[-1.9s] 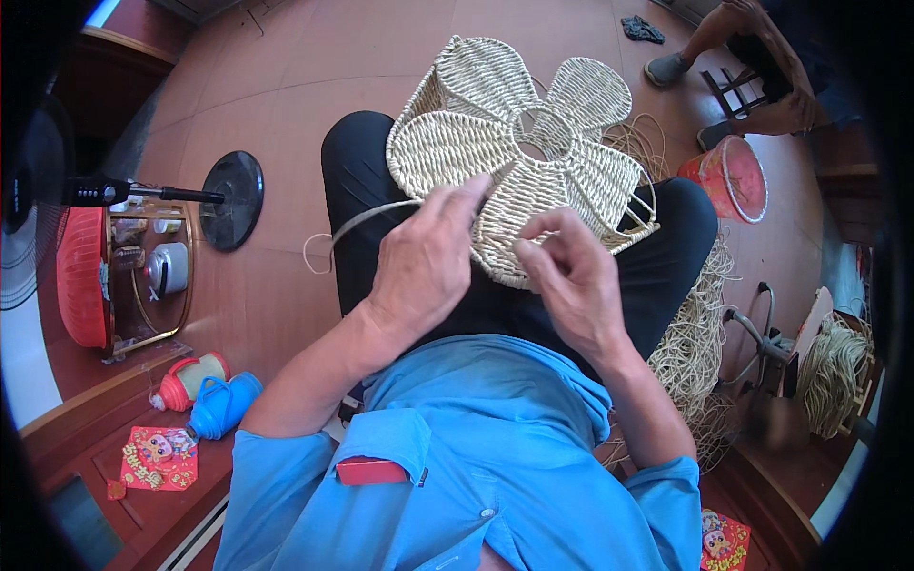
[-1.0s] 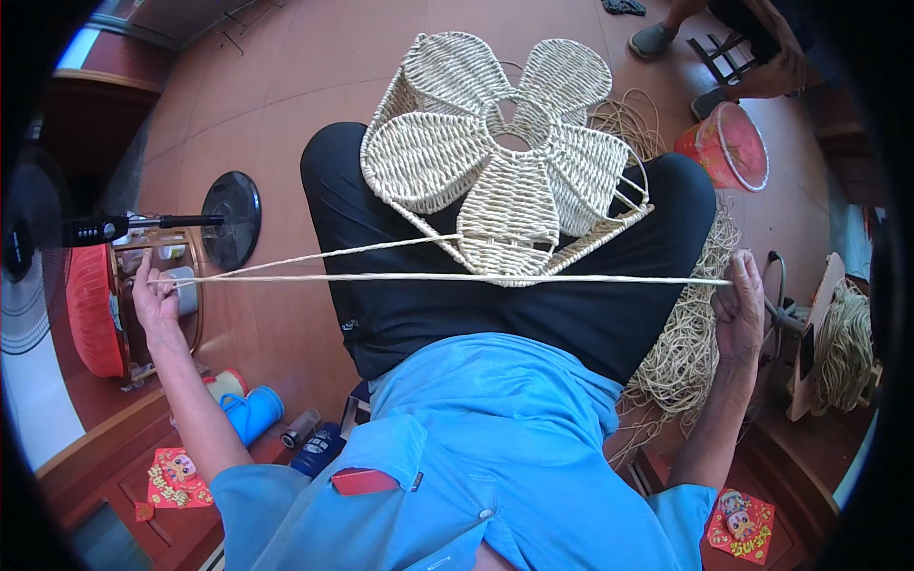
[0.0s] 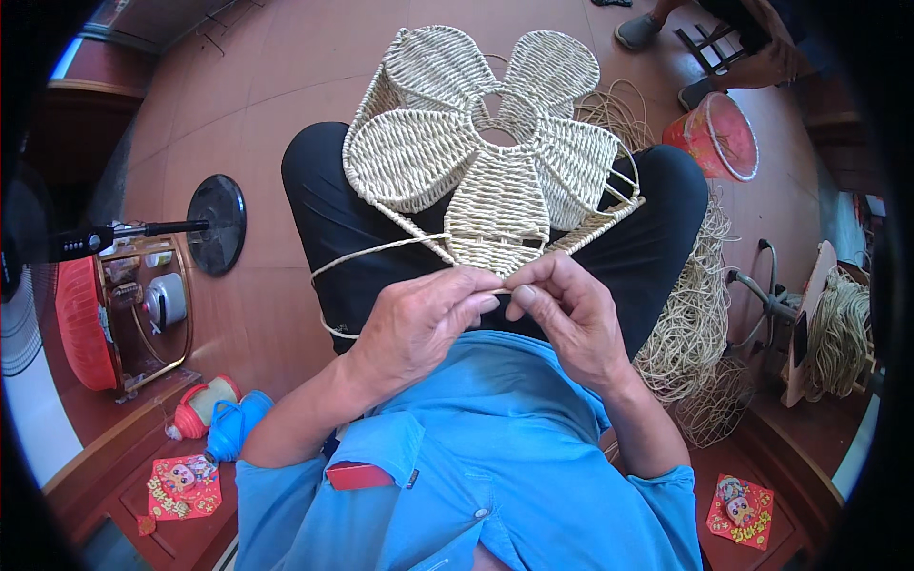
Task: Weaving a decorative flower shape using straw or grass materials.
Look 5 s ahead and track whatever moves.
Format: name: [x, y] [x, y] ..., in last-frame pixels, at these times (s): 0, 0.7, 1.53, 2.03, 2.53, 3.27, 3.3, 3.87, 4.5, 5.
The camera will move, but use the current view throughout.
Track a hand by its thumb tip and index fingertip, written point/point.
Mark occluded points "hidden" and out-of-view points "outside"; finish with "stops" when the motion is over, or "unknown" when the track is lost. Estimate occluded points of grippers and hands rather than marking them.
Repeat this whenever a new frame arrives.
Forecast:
long straw weaving cord: [317, 274] [455, 237] [321, 274] [334, 267] [338, 262] [464, 195] [457, 197] [531, 284] [524, 307] [544, 307]
left hand: [478, 304]/[491, 279] [435, 242]/[439, 230] [449, 243]/[452, 235] [478, 246]/[482, 238] [509, 249]/[506, 240] [209, 130]/[220, 129] [181, 146]/[187, 141] [248, 203]/[256, 188] [464, 244]/[469, 234] [512, 275]/[540, 253]
right hand: [525, 288]/[517, 284] [547, 252]/[554, 208] [529, 250]/[514, 235] [528, 247]/[513, 231] [537, 253]/[511, 210] [679, 213]/[661, 183] [705, 217]/[691, 192] [782, 293]/[786, 290] [609, 278]/[615, 262] [589, 254]/[599, 257]

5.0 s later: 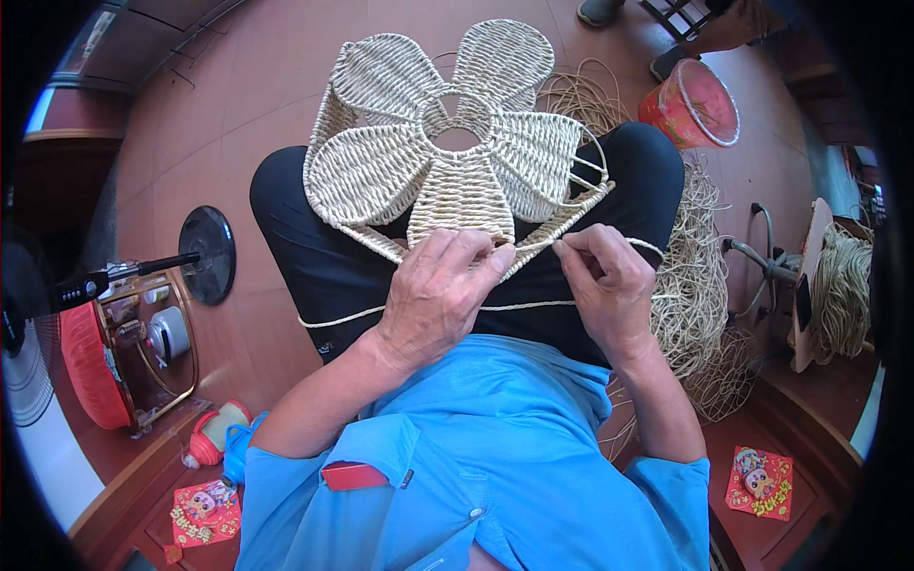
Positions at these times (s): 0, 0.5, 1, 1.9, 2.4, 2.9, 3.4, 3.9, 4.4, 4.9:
long straw weaving cord: [521, 305] [529, 303] [529, 303] [502, 305] [509, 305] [509, 310] [403, 201] [549, 160] [560, 133] [466, 126]
left hand: [486, 277]/[509, 251] [491, 290]/[510, 251] [488, 294]/[506, 251] [485, 258]/[493, 243] [490, 251]/[491, 239] [514, 262]/[525, 231] [134, 211]/[147, 198] [144, 209]/[149, 195] [497, 289]/[516, 238] [496, 279]/[509, 237]
right hand: [562, 246]/[573, 248] [540, 252]/[535, 230] [535, 255]/[527, 197] [515, 248]/[510, 205] [511, 257]/[505, 197] [524, 259]/[526, 197] [619, 202]/[622, 166] [697, 153]/[690, 150] [699, 130]/[693, 134] [614, 211]/[612, 196]

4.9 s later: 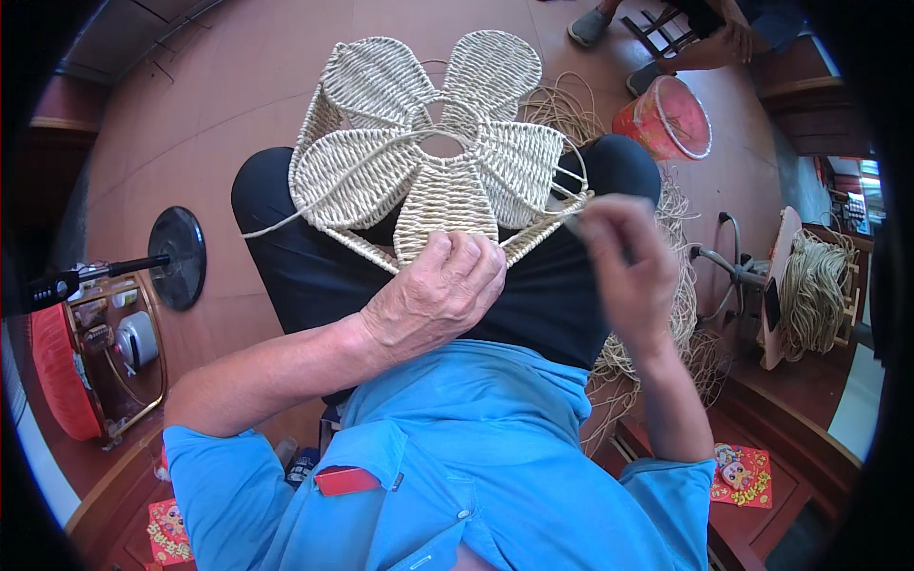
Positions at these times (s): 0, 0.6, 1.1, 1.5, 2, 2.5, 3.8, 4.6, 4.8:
long straw weaving cord: [457, 134] [596, 223] [593, 223] [593, 226] [589, 232] [589, 230] [354, 235] [567, 197] [587, 217]
left hand: [478, 286]/[493, 245] [481, 287]/[492, 247] [465, 285]/[475, 253] [451, 264]/[459, 252] [468, 262]/[478, 247] [468, 257]/[472, 244] [134, 217]/[158, 188] [193, 207]/[210, 206] [394, 223]/[414, 213]
right hand: [597, 220]/[596, 206] [533, 289]/[518, 259] [527, 278]/[514, 214] [521, 273]/[516, 209] [504, 266]/[491, 213] [498, 266]/[490, 209] [562, 239]/[544, 164] [760, 228]/[761, 228] [682, 178]/[681, 150]

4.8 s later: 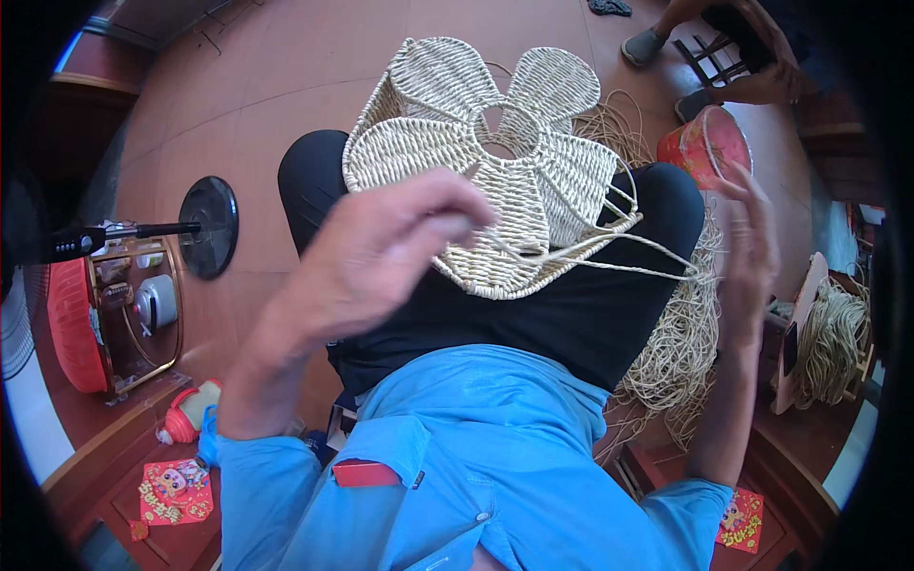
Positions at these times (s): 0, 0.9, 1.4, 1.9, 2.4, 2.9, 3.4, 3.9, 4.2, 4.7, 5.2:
long straw weaving cord: [643, 241] [661, 283] [556, 222] [560, 262] [657, 289] [655, 293] [656, 296] [642, 298] [641, 300] [634, 296] [627, 294]
left hand: [456, 219]/[477, 213] [471, 227]/[488, 219] [468, 270]/[478, 252] [479, 317]/[488, 266] [479, 314]/[492, 266] [479, 314]/[492, 266] [479, 314]/[490, 266] [451, 257]/[466, 225] [455, 265]/[487, 240] [449, 264]/[471, 217] [445, 262]/[461, 205]
right hand: [727, 215]/[729, 186] [542, 230]/[534, 201] [583, 230]/[583, 219] [555, 265]/[563, 257] [546, 269]/[555, 266] [544, 277]/[546, 280] [533, 283]/[540, 277] [520, 268]/[530, 264] [522, 269]/[531, 266] [513, 268]/[509, 256] [486, 259]/[490, 252]

